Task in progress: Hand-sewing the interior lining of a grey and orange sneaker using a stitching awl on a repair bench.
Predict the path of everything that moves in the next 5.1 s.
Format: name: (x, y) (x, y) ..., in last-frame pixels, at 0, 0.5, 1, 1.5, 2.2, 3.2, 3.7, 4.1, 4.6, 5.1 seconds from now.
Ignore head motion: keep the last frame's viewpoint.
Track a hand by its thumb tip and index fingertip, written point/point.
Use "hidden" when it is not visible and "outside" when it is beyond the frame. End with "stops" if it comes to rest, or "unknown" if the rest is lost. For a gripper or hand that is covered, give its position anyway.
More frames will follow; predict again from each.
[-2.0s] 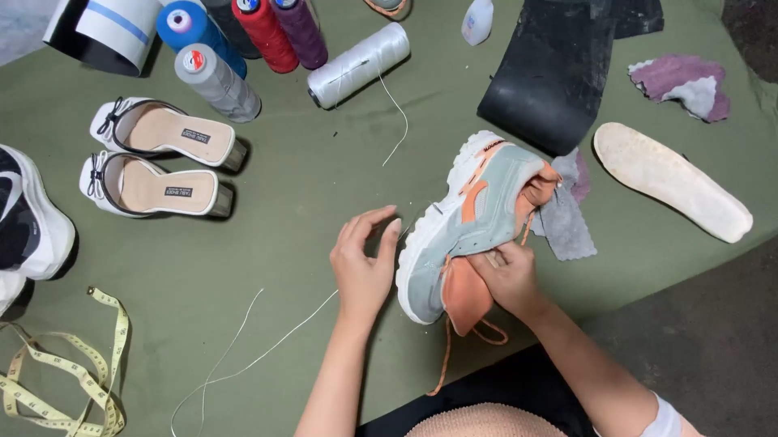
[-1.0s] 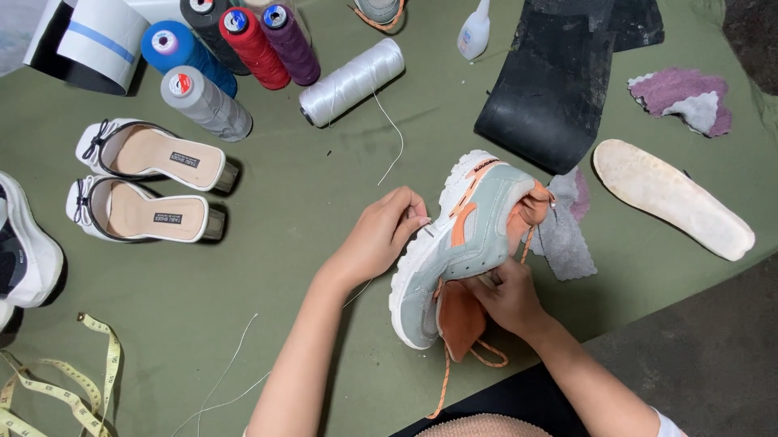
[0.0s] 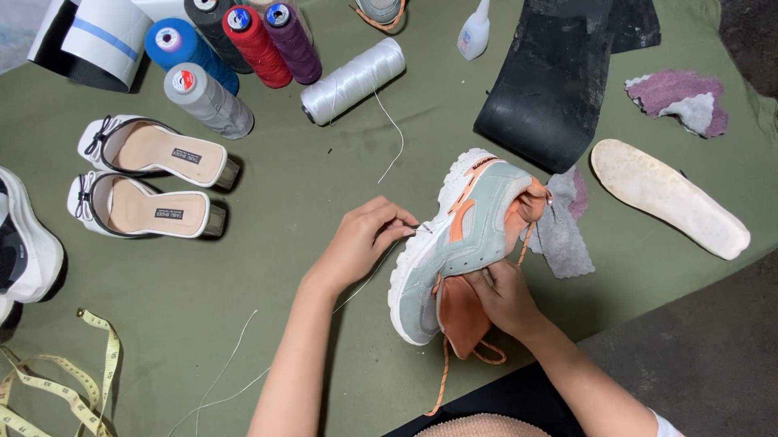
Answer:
grey and orange sneaker: (464, 243) (460, 244) (459, 241) (457, 241) (455, 240) (456, 237) (462, 238) (464, 240) (459, 239) (449, 253)
left hand: (409, 229)/(413, 227) (405, 216)/(404, 214) (406, 238)/(416, 230) (400, 233)/(414, 225) (425, 242)/(412, 240) (420, 240)/(418, 252) (420, 238)/(410, 215) (418, 230)/(417, 237) (420, 217)/(420, 228) (412, 235)/(412, 242)
right hand: (474, 267)/(470, 270) (474, 268)/(469, 273) (474, 264)/(471, 267) (468, 270)/(465, 252) (455, 263)/(459, 269) (453, 264)/(455, 271) (459, 272)/(456, 263) (465, 274)/(460, 271) (461, 276)/(456, 271) (451, 279)/(451, 276)

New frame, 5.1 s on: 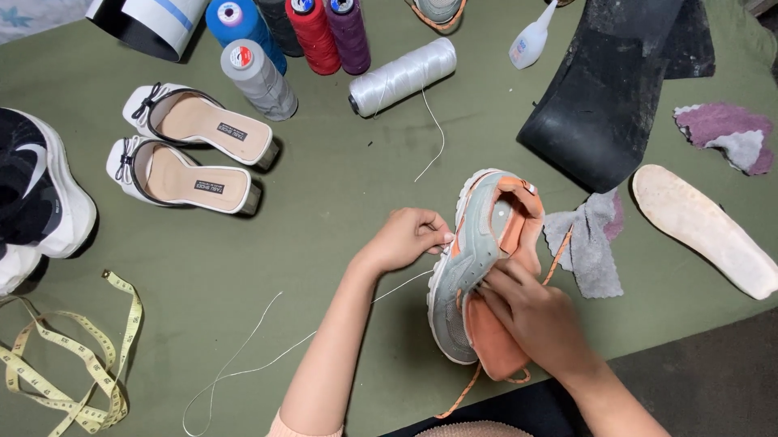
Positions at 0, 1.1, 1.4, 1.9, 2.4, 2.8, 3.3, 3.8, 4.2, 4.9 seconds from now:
grey and orange sneaker: (484, 261) (470, 273) (471, 262) (474, 259) (474, 263) (476, 254) (464, 238) (470, 264) stops
stitching awl: hidden hidden hidden hidden hidden hidden (534, 317) (566, 352) (476, 295) (478, 293)
loose length of white thread: (265, 365) (364, 209) (364, 212) (364, 212) (364, 212) (364, 212) (378, 236) (388, 251) (370, 218) (370, 218)
left hand: (447, 238)/(446, 245) (404, 241)/(401, 273) (462, 296)/(418, 267) (422, 275)/(417, 270) (421, 268)/(417, 261) (421, 266)/(421, 258) (411, 257)/(410, 248) (431, 274)/(428, 272) (420, 271)/(425, 259) (418, 267)/(423, 258)
right hand: (486, 287)/(485, 284) (469, 293)/(472, 304) (463, 302)/(464, 299) (461, 295)/(464, 282) (490, 297)/(484, 298) (478, 286)/(474, 267) (536, 334)/(529, 313) (568, 366)/(552, 336) (485, 305)/(482, 294) (482, 303)/(474, 286)

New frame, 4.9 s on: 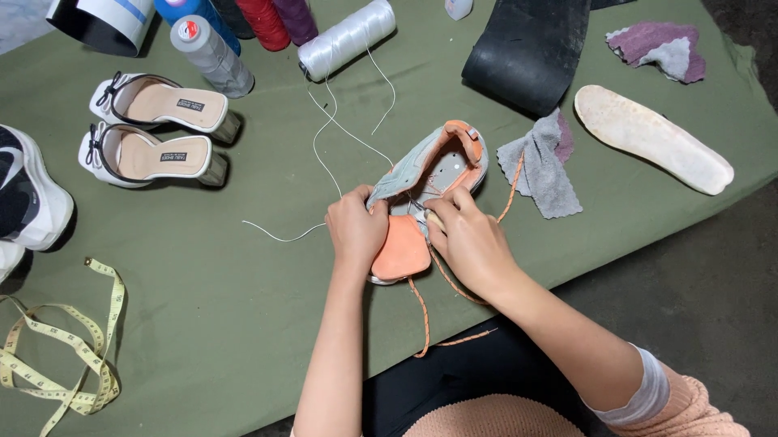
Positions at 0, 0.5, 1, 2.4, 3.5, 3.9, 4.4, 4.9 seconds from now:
grey and orange sneaker: (422, 192) (414, 184) (415, 182) (441, 199) (445, 185) (443, 183) (440, 186) (437, 186)
stitching awl: (433, 217) (414, 204) (407, 200) hidden hidden hidden (449, 228) (444, 218)
left hand: (376, 206)/(382, 200) (368, 197)/(375, 191) (370, 197)/(370, 196) (399, 188)/(398, 183) (385, 208)/(395, 214) (378, 199)/(386, 206) (371, 191)/(374, 200) (370, 166)/(374, 173)
right hand: (437, 225)/(429, 212) (421, 218)/(416, 204) (410, 217)/(408, 201) (437, 230)/(443, 205) (442, 222)/(436, 216) (432, 226)/(440, 194) (421, 224)/(449, 218) (417, 217)/(438, 203)

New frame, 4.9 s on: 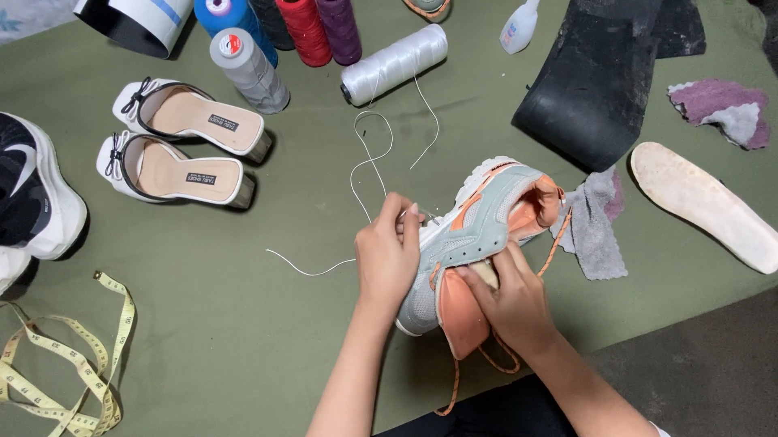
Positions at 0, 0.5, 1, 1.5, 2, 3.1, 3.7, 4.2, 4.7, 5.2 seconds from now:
grey and orange sneaker: (479, 237) (481, 238) (486, 231) (494, 238) (496, 238) (486, 224) (485, 227) (495, 230) (492, 233) (495, 241)
stitching awl: (484, 272) (487, 274) (486, 277) (499, 281) (494, 280) hidden hidden hidden hidden hidden
left hand: (412, 211)/(415, 218) (398, 245)/(397, 241) (469, 277)/(425, 230) (452, 268)/(437, 230) (452, 266)/(439, 229) (445, 260)/(436, 207) (447, 262)/(441, 207) (453, 232)/(452, 228) (448, 230)/(447, 234) (456, 233)/(452, 229)
right hand: (454, 268)/(478, 254) (467, 267)/(476, 242) (473, 274)/(480, 252) (487, 278)/(490, 268) (491, 282)/(500, 286) (476, 262)/(474, 281) (478, 267)/(470, 288) (472, 270)/(481, 297) (473, 280)/(464, 294) (460, 279)/(463, 316)

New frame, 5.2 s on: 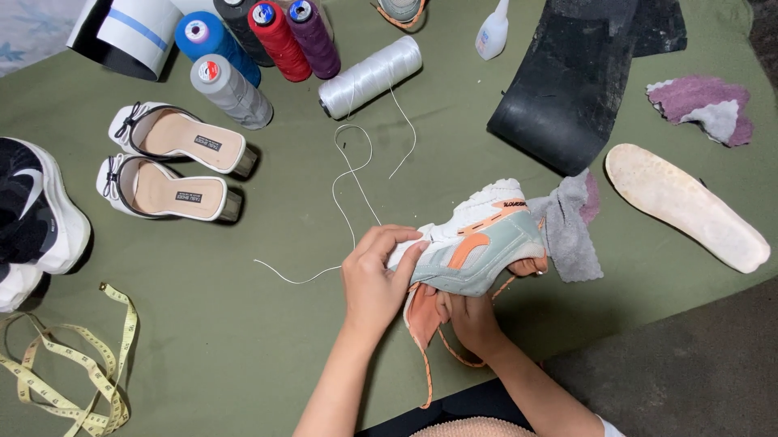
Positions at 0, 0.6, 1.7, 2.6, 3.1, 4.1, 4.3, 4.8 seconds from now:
grey and orange sneaker: (467, 248) (464, 248) (454, 252) (451, 254) (461, 248) (460, 249) (459, 251) (454, 252)
loose length of white thread: (338, 204) (338, 204) (333, 199) (341, 176) (343, 208) stops
left hand: (422, 244)/(419, 241) (413, 241)/(414, 239) (412, 250)/(413, 231) (426, 216)/(419, 225) (411, 259)/(410, 260) (412, 257)/(422, 254) (412, 260)/(421, 255) (404, 233)/(407, 235)
right hand: (440, 283)/(443, 319) (449, 276)/(434, 296) (447, 279)/(446, 310) (435, 284)/(445, 313) (443, 279)/(446, 310) (448, 281)/(437, 272) (443, 282)/(435, 294) (447, 280)/(449, 308)

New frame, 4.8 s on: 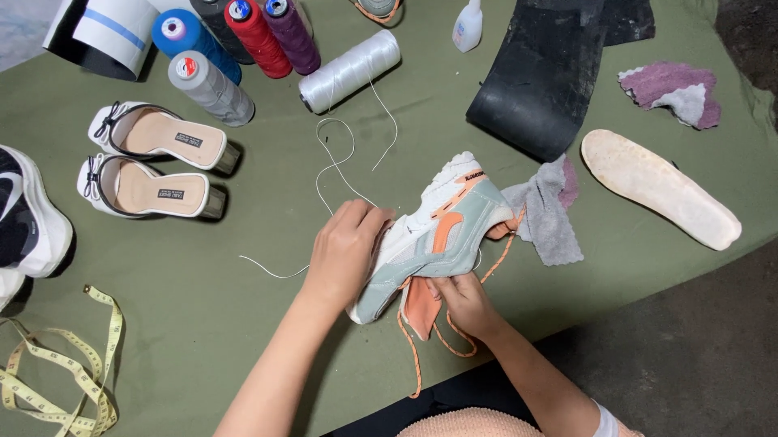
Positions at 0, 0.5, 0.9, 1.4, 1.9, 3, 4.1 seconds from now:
grey and orange sneaker: (434, 239) (433, 241) (439, 238) (425, 230) (438, 239) (380, 227) (383, 246)
stitching awl: hidden hidden hidden (421, 254) hidden (539, 309) (499, 272)
loose length of white thread: (322, 197) (321, 191) (323, 205) (323, 205) (323, 205) (323, 205) (318, 216)
left hand: (383, 220)/(386, 223) (403, 212)/(391, 214) (377, 248)/(383, 238) (363, 194)/(362, 219) (384, 189)/(389, 216) (315, 206)/(326, 248) (346, 257)/(343, 237)
right hand: (429, 268)/(432, 295) (432, 274)/(444, 286) (430, 277)/(449, 294) (411, 250)/(413, 245) (433, 262)/(433, 246) (528, 296)/(507, 289) (418, 279)/(428, 276)

